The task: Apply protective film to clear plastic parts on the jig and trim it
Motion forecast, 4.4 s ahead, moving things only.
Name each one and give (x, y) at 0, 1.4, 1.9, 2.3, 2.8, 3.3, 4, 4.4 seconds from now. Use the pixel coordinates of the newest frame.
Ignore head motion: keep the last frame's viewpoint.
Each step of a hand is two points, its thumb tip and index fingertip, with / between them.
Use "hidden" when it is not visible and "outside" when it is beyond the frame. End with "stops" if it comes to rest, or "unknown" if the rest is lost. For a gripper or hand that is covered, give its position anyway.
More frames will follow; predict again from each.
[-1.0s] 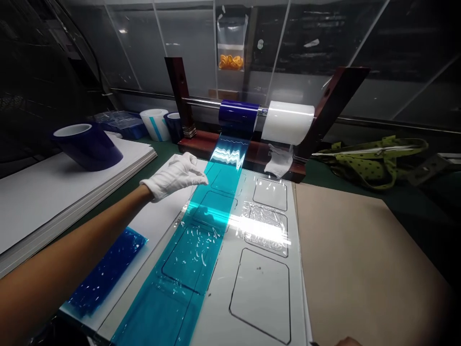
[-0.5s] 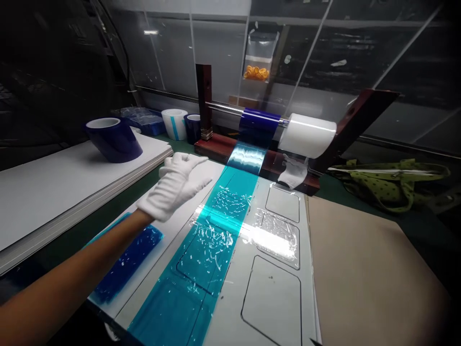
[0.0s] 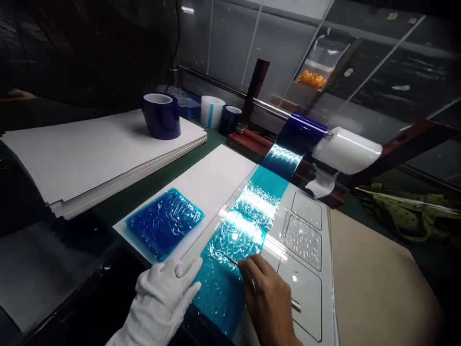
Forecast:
slim metal craft knife: (263, 284) hidden hidden hidden (258, 219) (288, 235) (291, 276) (285, 280)
piece of blue film: (216, 298) (214, 306) (164, 216) (164, 220) stops
left hand: (196, 278)/(188, 268) (169, 316)/(169, 316) (136, 212)/(142, 213) (170, 228)/(162, 212) (230, 222)/(231, 209) (232, 222)/(232, 209) (245, 288)/(236, 231) (228, 253)/(230, 221)

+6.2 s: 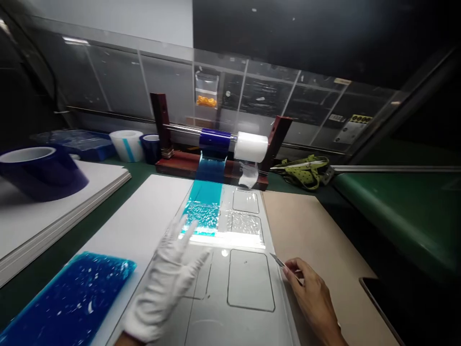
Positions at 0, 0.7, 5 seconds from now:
slim metal craft knife: (288, 270) (278, 254) hidden
left hand: (201, 251)/(192, 222) (250, 234)/(250, 220) unknown
right hand: (284, 266)/(283, 272) (276, 249)/(274, 254) unknown

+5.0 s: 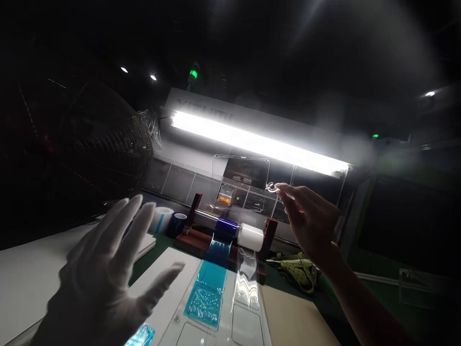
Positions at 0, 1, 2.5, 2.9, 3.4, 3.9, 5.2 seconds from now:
clear plastic cover: (240, 183) (205, 197) (216, 341) outside outside outside outside
clear plastic cover: (317, 192) (284, 193) outside outside outside outside (286, 327)
right hand: (280, 194)/(275, 192) (258, 277)/(259, 266) outside/(276, 323) outside/(275, 311) outside/(279, 323) outside/(283, 331) outside

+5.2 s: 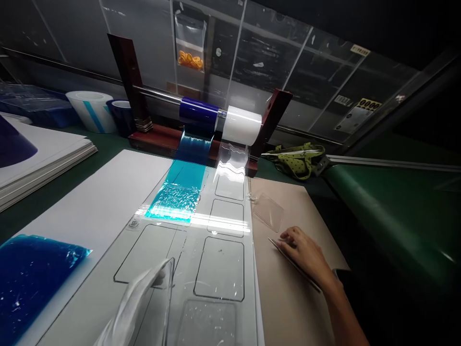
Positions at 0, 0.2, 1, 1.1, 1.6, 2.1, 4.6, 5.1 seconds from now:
slim metal craft knife: (295, 263) (292, 259) outside outside outside outside (319, 325) (319, 325)
clear plastic cover: (172, 314) (173, 314) outside outside outside (241, 343) (220, 268) (220, 268)
clear plastic cover: (268, 210) (268, 210) (268, 210) (268, 210) (268, 210) (268, 210) (268, 210) (274, 195)
right hand: (279, 239)/(281, 238) (283, 249)/(285, 255) unknown

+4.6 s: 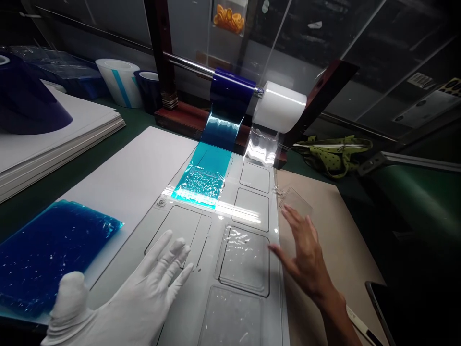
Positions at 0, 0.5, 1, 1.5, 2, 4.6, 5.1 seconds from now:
slim metal craft knife: (360, 325) (360, 325) (360, 325) (360, 325) (360, 325) (348, 310) outside
clear plastic cover: (297, 203) (304, 192) (315, 207) (316, 314) (266, 314) hidden (241, 334)
left hand: (101, 273)/(170, 235) (55, 311)/(167, 253) unknown
right hand: (270, 239)/(281, 209) (290, 180)/(297, 179) (320, 182)/(312, 188) outside (336, 339)/(310, 335) outside/(375, 337) outside/(342, 338)

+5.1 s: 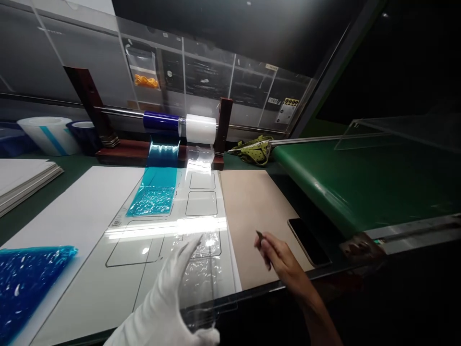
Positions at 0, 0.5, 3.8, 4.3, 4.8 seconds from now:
slim metal craft knife: (268, 247) (233, 283) (275, 244) stops
clear plastic cover: (198, 284) (208, 297) hidden hidden (213, 281)
left hand: (200, 291)/(197, 238) (196, 274)/(214, 241) unknown
right hand: (261, 239)/(253, 247) outside/(228, 305) (315, 275)/(311, 271) unknown

